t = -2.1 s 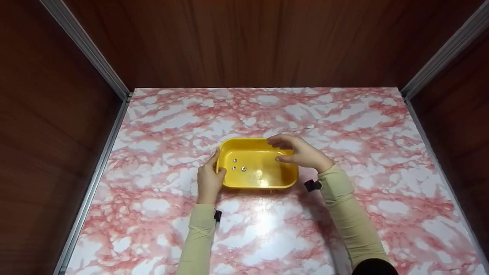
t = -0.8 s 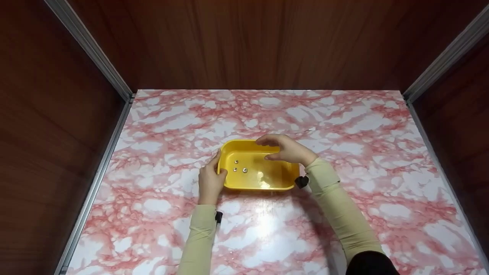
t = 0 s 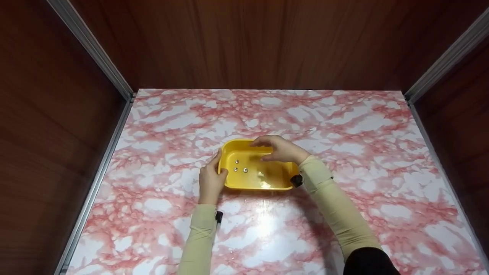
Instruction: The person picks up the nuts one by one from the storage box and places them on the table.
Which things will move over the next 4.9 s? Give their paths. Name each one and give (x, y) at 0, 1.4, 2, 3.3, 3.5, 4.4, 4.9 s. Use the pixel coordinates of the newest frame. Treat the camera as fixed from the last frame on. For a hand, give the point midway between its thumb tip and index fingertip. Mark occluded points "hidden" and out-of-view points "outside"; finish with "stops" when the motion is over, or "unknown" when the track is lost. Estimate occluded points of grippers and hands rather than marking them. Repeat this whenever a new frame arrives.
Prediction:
right hand: (259, 150) (253, 152) (249, 156) (244, 161) stops

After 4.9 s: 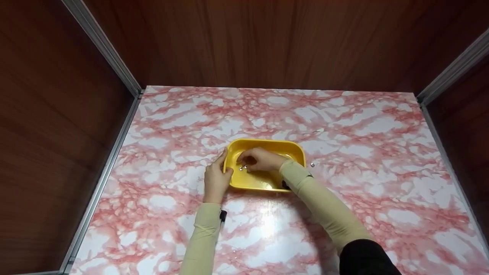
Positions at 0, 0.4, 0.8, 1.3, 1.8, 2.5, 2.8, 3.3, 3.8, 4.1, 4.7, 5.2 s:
small silver metal nut: (244, 167) (245, 167) (245, 168) (245, 168) (245, 168) (245, 169) (246, 169) (246, 167) (249, 164) (252, 162) stops
right hand: (246, 163) (247, 165) (247, 165) (247, 166) (248, 166) (247, 165) (247, 163) (246, 160) (249, 158) (251, 157) (254, 157) (254, 155)

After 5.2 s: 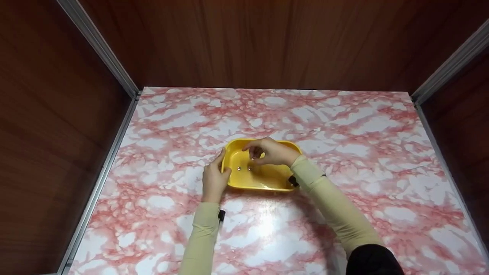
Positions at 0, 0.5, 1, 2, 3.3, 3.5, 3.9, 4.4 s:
small silver metal nut: (253, 160) (258, 159) (261, 159) (272, 163) (283, 165) (285, 165) (287, 166) (290, 165)
right hand: (252, 154) (255, 153) (259, 153) (270, 158) (283, 159) (284, 160) (285, 161) (290, 161)

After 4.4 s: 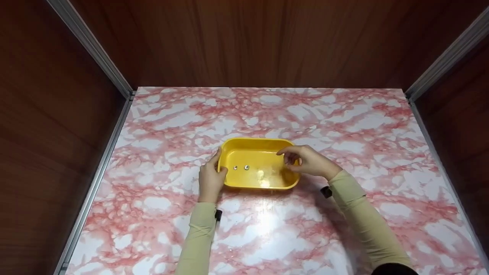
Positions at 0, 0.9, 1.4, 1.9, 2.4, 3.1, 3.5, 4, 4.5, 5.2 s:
small silver metal nut: (287, 163) (297, 162) (303, 162) (306, 163) (309, 166) (309, 169) stops
right hand: (286, 159) (297, 156) (302, 157) (306, 157) (309, 161) (310, 165) stops

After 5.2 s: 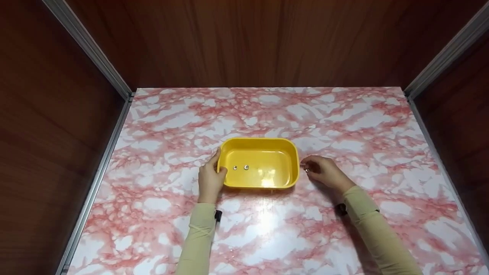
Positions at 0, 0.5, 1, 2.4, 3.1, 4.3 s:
right hand: (307, 165) (307, 165) (308, 164) (320, 158) (317, 153) (301, 147)

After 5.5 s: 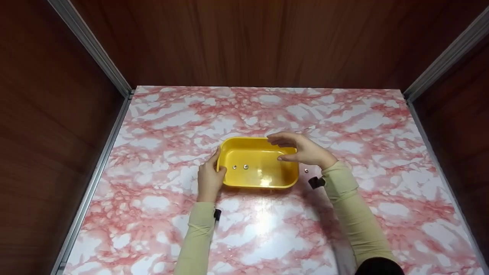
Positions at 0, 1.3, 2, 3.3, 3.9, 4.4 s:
right hand: (278, 146) (258, 148) (250, 148) (245, 150) (242, 155) (240, 161)

